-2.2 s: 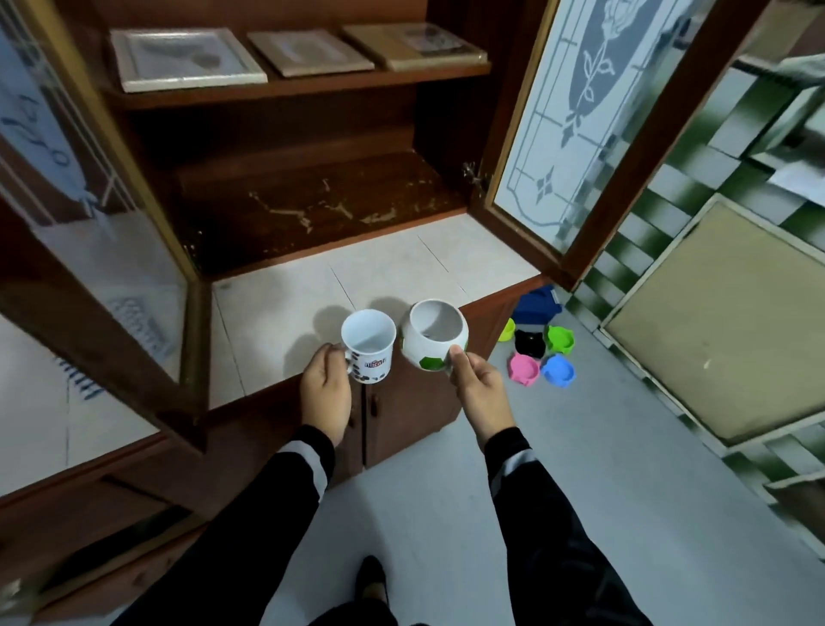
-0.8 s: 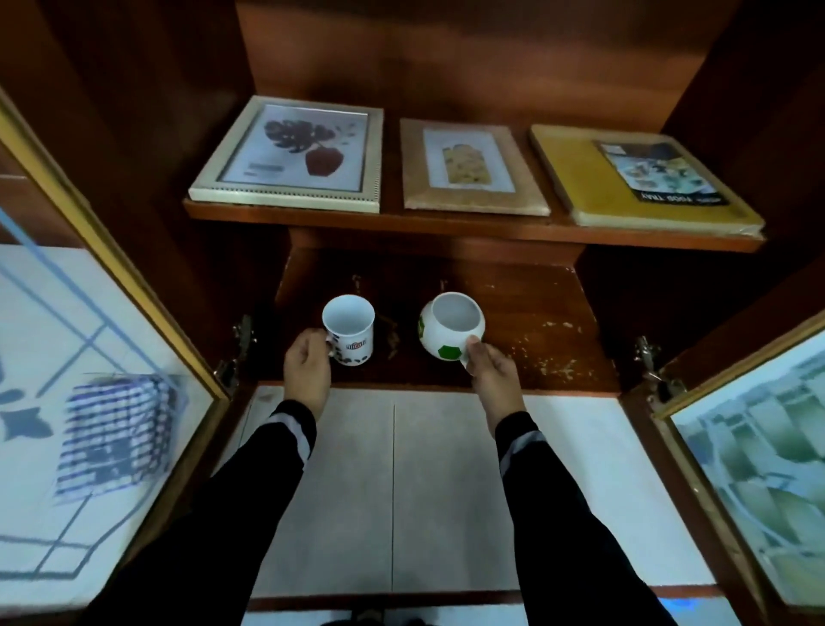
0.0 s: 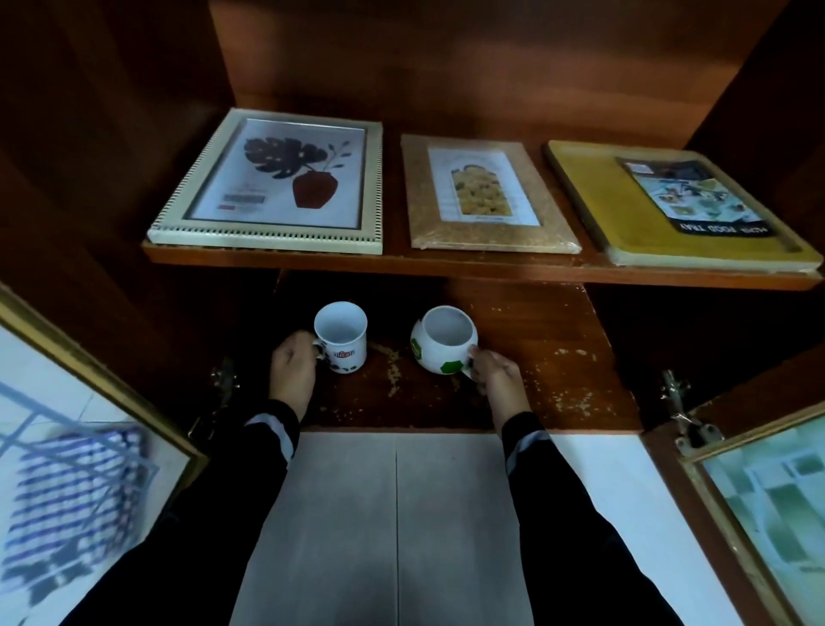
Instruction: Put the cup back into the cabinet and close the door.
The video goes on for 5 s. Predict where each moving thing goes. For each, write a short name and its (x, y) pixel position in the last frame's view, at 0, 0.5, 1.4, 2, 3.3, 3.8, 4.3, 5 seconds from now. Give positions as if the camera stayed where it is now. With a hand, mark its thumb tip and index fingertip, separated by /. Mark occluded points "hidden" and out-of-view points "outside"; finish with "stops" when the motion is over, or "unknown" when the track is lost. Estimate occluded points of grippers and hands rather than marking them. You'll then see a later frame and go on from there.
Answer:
left hand: (306, 339)/(320, 350) (306, 333)/(319, 344) (371, 345)/(318, 339) (361, 347)/(308, 337) (359, 350)/(309, 335) (355, 397)/(319, 365) (366, 526)/(339, 472) outside
right hand: (471, 349)/(469, 365) (473, 346)/(484, 363) (402, 365)/(467, 354) (411, 358)/(476, 344) (416, 357)/(476, 336) (416, 394)/(476, 365) (435, 529)/(461, 463) outside

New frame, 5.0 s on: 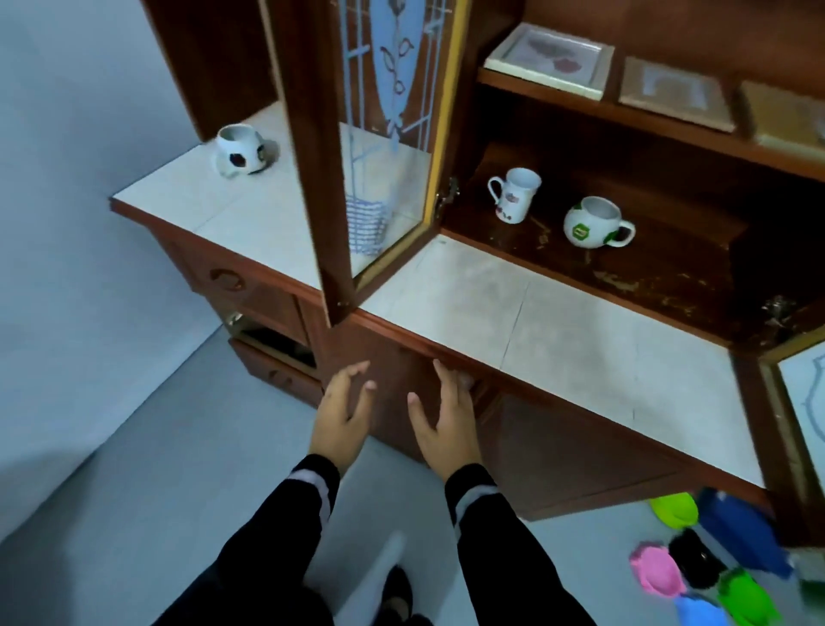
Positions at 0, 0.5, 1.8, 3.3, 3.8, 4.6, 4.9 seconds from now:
black and white soccer ball mug: (240, 150) (240, 150) (240, 150) (237, 163) (246, 186) (260, 366) (300, 444)
left hand: (367, 385)/(368, 367) (179, 367)/(185, 352) (164, 170)/(173, 166) (194, 162)/(220, 166) (210, 179)/(236, 193) (255, 327)/(274, 335) (288, 383)/(305, 397)
right hand: (410, 394)/(434, 361) (222, 373)/(245, 339) (212, 185)/(226, 179) (227, 161)/(221, 178) (234, 186)/(223, 205) (235, 381)/(224, 403) (278, 477)/(235, 497)

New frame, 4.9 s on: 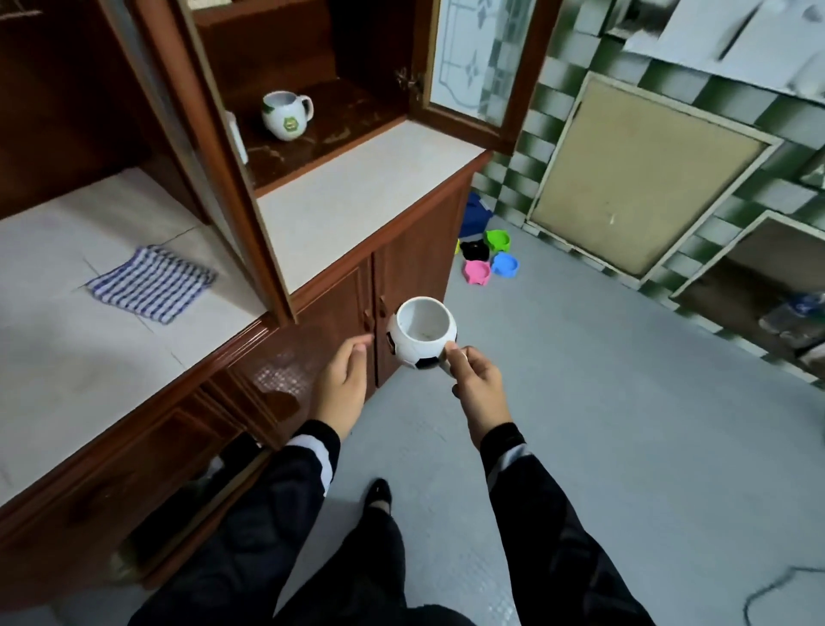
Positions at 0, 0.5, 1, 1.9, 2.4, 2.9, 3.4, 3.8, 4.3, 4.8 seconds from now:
black and white soccer ball mug: (423, 332) (481, 235) (476, 163) (399, 97) (365, 83) (343, 87) (341, 99) (344, 82) stops
left hand: (358, 345)/(375, 337) (434, 244)/(447, 240) (436, 179)/(445, 175) (381, 113)/(372, 107) (353, 94)/(341, 89) (335, 103)/(325, 94) (337, 112)/(326, 105) (339, 99)/(328, 99) (314, 121)/(262, 118) (311, 118)/(261, 116)
right hand: (447, 345)/(457, 371) (501, 252)/(510, 268) (494, 167)/(491, 187) (415, 102)/(430, 107) (379, 78)/(388, 85) (359, 73)/(357, 84) (354, 77)/(350, 86) (353, 88)/(364, 84) (333, 102)/(358, 86) (336, 99)/(359, 83)

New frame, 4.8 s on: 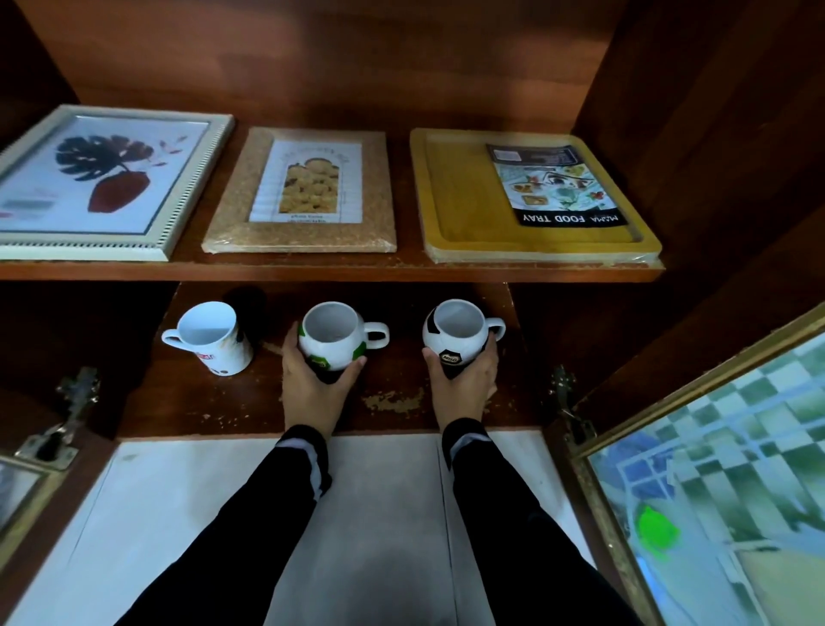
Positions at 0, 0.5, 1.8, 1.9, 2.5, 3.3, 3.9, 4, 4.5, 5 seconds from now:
left hand: (362, 358)/(297, 322) (359, 356)/(295, 321) (358, 354)/(293, 322) (358, 354)/(292, 322) (357, 354)/(292, 321) (254, 363)/(197, 359) (238, 354)/(189, 342) (236, 353)/(187, 342) stops
right hand: (427, 347)/(491, 332) (425, 348)/(490, 334) (426, 345)/(491, 331) (425, 345)/(491, 331) (429, 348)/(493, 329) (302, 367)/(375, 337) (297, 354)/(369, 334) stops

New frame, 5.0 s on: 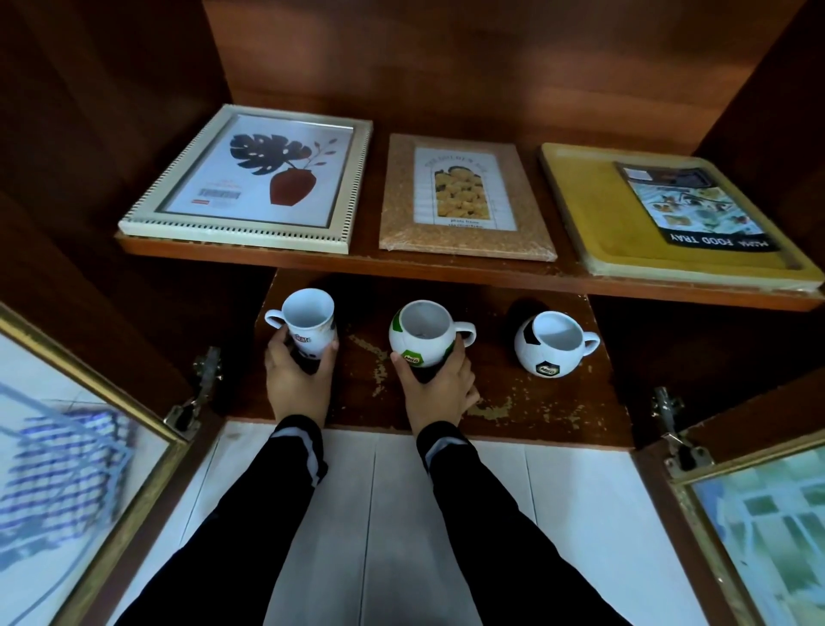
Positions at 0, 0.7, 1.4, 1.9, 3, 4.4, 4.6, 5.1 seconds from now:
green and white soccer ball mug: (423, 333) (444, 337) stops
left hand: (333, 344)/(285, 327) (331, 377)/(289, 351) (361, 524)/(358, 487) outside unknown
right hand: (394, 352)/(458, 335) (401, 390)/(449, 365) (432, 548)/(452, 492) outside unknown

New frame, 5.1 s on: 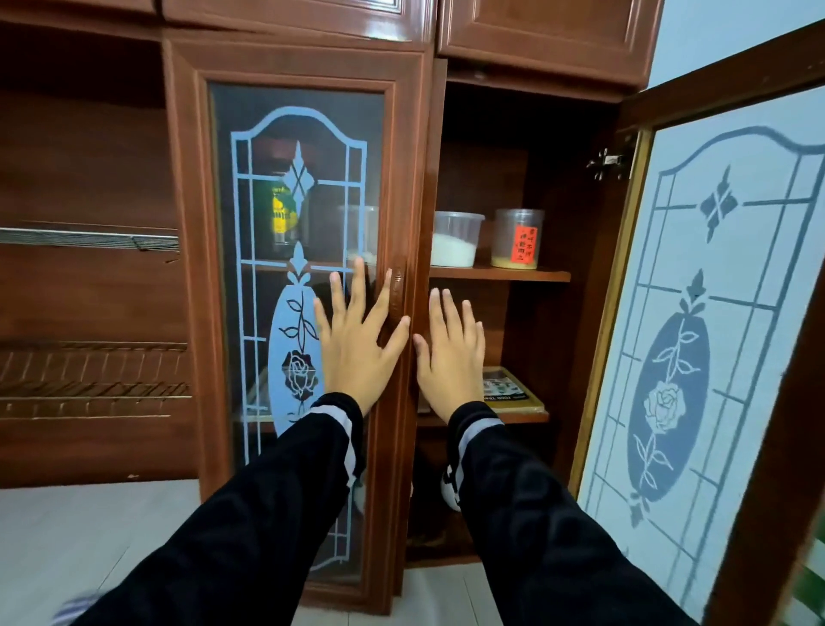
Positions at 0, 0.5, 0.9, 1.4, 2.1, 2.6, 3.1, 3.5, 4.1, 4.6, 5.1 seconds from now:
wooden cabinet door with rose glass panel: (690, 361) (690, 361) (690, 361) (690, 361) (672, 374) (671, 352) (662, 346) (569, 333) (521, 325) (514, 314) (518, 303)
left hand: (402, 318)/(386, 271) (403, 306)/(387, 267) (400, 308)/(388, 270) (410, 358)/(387, 320) (646, 398)/(639, 346) outside/(818, 345) (796, 421)/(760, 343) (556, 395)/(539, 331) (429, 381)/(425, 326) (408, 363)/(407, 320) (403, 366)/(401, 327)
right hand: (421, 333)/(437, 290) (419, 323)/(430, 280) (419, 326)/(431, 284) (485, 368)/(491, 343) outside outside (773, 435)/outside (569, 420)/(596, 356) (449, 400)/(462, 343) (431, 373)/(442, 331) (427, 370)/(434, 335)

